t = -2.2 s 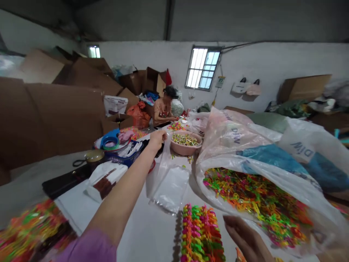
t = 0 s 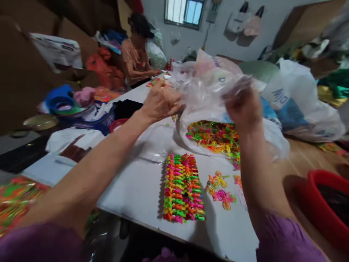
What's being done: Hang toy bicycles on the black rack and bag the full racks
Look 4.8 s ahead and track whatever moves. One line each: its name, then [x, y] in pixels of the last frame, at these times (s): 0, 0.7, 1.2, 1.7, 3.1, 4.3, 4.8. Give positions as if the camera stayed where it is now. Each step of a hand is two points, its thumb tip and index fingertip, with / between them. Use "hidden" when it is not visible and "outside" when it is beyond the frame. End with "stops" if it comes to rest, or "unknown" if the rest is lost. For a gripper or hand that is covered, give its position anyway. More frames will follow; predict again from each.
rack full of colorful toy bicycles: [183, 187] [184, 199] [183, 227] [183, 234] [184, 229] [188, 218] [190, 216]
clear plastic bag: [204, 93] [181, 150] [180, 161] [183, 165] [179, 207] [180, 199] [180, 199]
left hand: [176, 105]/[172, 108] [163, 168]/[164, 166] [175, 188]/[173, 184] [169, 196]/[167, 195] [159, 260]/outside [190, 219]/[189, 218] [193, 218]/[192, 216]
right hand: [216, 106]/[213, 120] [200, 171]/[197, 168] [191, 187]/[190, 181] [199, 200]/[198, 200] outside [201, 220]/[200, 221] [204, 217]/[202, 218]

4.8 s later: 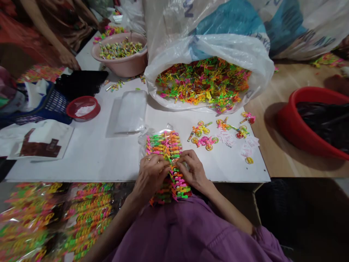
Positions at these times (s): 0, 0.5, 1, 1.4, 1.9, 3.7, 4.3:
rack full of colorful toy bicycles: [167, 166] [167, 165] [166, 166] [164, 167] [162, 168] [168, 138] [166, 141]
clear plastic bag: [164, 155] [164, 156] [163, 161] [162, 164] [160, 167] [171, 147] [169, 148]
left hand: [170, 166]/[171, 165] [169, 165]/[169, 164] [158, 188]/[161, 188] [144, 198]/[146, 186] [143, 198]/[146, 198] [166, 179]/[174, 168] [182, 186]/[185, 179]
right hand: [179, 163]/[178, 164] [180, 162]/[178, 163] [188, 176]/[188, 178] [192, 181]/[188, 171] [190, 185]/[186, 179] [264, 146]/[261, 146] [260, 148]/[260, 146]

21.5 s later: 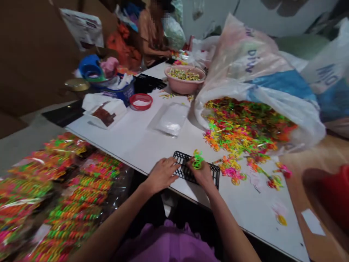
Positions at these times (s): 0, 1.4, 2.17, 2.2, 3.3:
black plastic rack: [195, 170] [184, 179] [195, 166] stops
green toy bicycle: [197, 159] [179, 151] [179, 151] [179, 151] [173, 150]
pink and yellow toy bicycle: hidden hidden [195, 173] [196, 176] [175, 170]
left hand: [174, 174]/[177, 165] [168, 182]/[170, 174] [201, 173]/[197, 168] [199, 175]/[195, 168] [174, 157]/[172, 149]
right hand: [190, 162]/[191, 162] [216, 131]/[214, 130] [196, 183]/[200, 186] [196, 183]/[200, 186] [172, 172]/[172, 172]

